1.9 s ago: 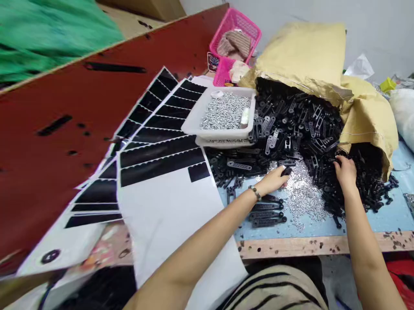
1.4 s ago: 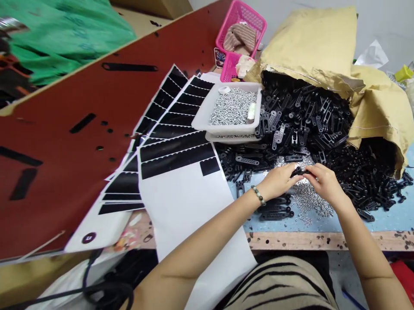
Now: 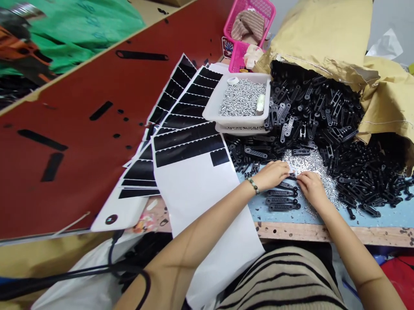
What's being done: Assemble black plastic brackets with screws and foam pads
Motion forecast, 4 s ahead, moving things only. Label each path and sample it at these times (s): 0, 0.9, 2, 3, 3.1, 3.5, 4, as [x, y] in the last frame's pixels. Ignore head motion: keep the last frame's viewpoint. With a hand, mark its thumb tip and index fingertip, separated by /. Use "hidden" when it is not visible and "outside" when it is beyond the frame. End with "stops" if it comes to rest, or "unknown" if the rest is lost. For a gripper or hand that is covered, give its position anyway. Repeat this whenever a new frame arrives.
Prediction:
left hand: [289, 175]/[292, 176] [289, 181]/[291, 180] [288, 185]/[290, 188] [285, 188]/[287, 191] [286, 188]/[287, 190] [295, 185]/[298, 182] [320, 167]/[319, 170]
right hand: [298, 181]/[295, 178] [326, 185]/[322, 180] [326, 183]/[323, 182] [318, 178]/[320, 175] [317, 179]/[316, 177] [323, 177]/[319, 178] [332, 182]/[328, 180]

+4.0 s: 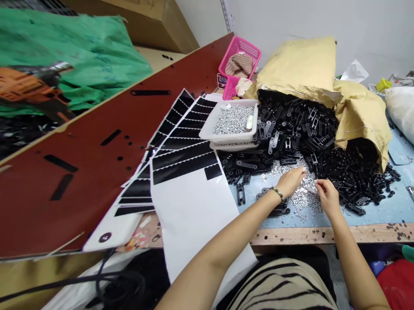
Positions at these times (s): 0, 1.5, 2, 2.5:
left hand: [305, 173]/[305, 177] [277, 217]/[275, 191] [278, 215]/[276, 192] [278, 214]/[273, 185]
right hand: [317, 185]/[314, 184] [286, 207]/[284, 209] [288, 217]/[284, 213] outside

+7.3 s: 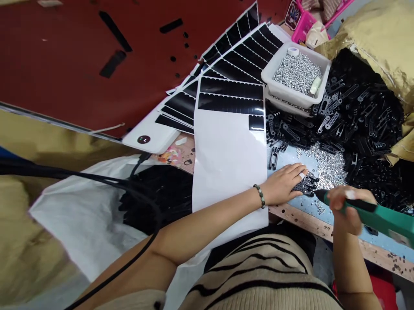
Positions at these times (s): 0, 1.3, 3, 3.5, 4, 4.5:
bunch of black plastic brackets: [307, 184] [299, 186] [303, 183] [303, 184] [295, 184] [295, 184]
green electric screwdriver: [378, 217] outside hidden hidden hidden hidden
white backing sheet with black foam pads: [230, 155] [230, 155] [230, 155] [230, 155] [228, 176] [228, 179]
short strip of black foam pads: [256, 122] [256, 122] [256, 122] [256, 122] [256, 122] [250, 141]
left hand: [303, 194]/[309, 172] [311, 177]/[308, 177] [303, 194]/[308, 173] [300, 198]/[304, 166] [204, 148]/[184, 130] [213, 154]/[221, 147]
right hand: [357, 210]/[356, 201] [376, 192]/[373, 185] unknown

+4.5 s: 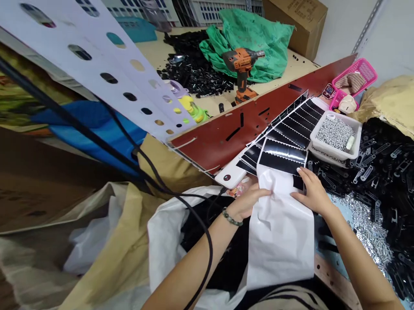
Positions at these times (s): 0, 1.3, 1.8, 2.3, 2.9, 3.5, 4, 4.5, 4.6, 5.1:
white backing sheet with black foam pads: [281, 215] [275, 196] [273, 189] [268, 188] stops
short strip of black foam pads: [299, 182] [342, 175] [357, 191] [332, 211] [328, 203] [337, 224] [349, 260] [326, 258] [326, 258] [326, 250]
left hand: [275, 192]/[279, 186] [276, 154]/[255, 133] [277, 148]/[274, 134] [342, 205]/[341, 221] [343, 210]/[337, 206] [350, 232]/[346, 231] [349, 261]/[355, 267] [321, 253]/[332, 250] [321, 253]/[332, 250] [328, 249]/[334, 249]
right hand: [293, 193]/[296, 171] [346, 172]/[341, 175] [365, 189]/[357, 191] [327, 211]/[329, 207] outside outside [357, 269]/[353, 260] [345, 241]/[343, 241] [343, 240]/[342, 240] [341, 250]/[340, 235]

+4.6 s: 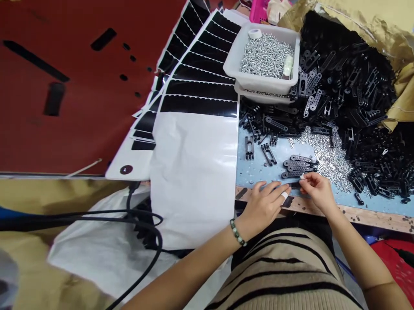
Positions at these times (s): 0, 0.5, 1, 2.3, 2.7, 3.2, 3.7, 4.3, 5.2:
bunch of black plastic brackets: [300, 168] [300, 168] [300, 168] [300, 168] [301, 171] [294, 172] [294, 173] [299, 173] [297, 176]
white backing sheet with black foam pads: [196, 165] [196, 165] [196, 165] [196, 165] [196, 165] [196, 165] [196, 165] [196, 165] [208, 189]
short strip of black foam pads: [288, 201] [286, 195] [285, 189] hidden hidden hidden hidden hidden hidden
left hand: [281, 200]/[292, 192] [285, 195]/[293, 191] [280, 191]/[290, 182] [292, 185]/[297, 174] [285, 184]/[296, 175] [281, 178]/[289, 169] [285, 178]/[292, 166] [283, 175]/[294, 165] [182, 135]/[131, 114]
right hand: [300, 181]/[301, 180] [297, 191]/[294, 178] [297, 172]/[297, 175] [304, 166]/[303, 169] [296, 175]/[294, 169] [296, 160]/[295, 163] [296, 161]/[298, 163] [303, 164]/[304, 160] [255, 164]/[244, 156]

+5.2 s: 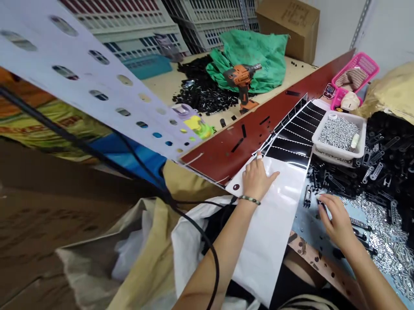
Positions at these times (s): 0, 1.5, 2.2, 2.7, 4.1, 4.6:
bunch of black plastic brackets: [357, 237] [357, 237] [357, 237] [357, 237] [359, 227] [344, 239]
white backing sheet with black foam pads: [272, 215] [277, 218] [277, 194] stops
longer strip of black foam pads: hidden [297, 167] [340, 227] [339, 231] [352, 216] [328, 212]
left hand: [276, 170]/[260, 153] [307, 171]/[307, 163] [337, 217]/[352, 219] [339, 218]/[353, 219] [360, 241]/[362, 213] [342, 226]/[339, 216]
right hand: [321, 209]/[315, 199] [305, 186]/[317, 157] [368, 215]/[365, 216] [362, 213]/[358, 216] [408, 241]/[396, 226] [360, 216]/[359, 230]

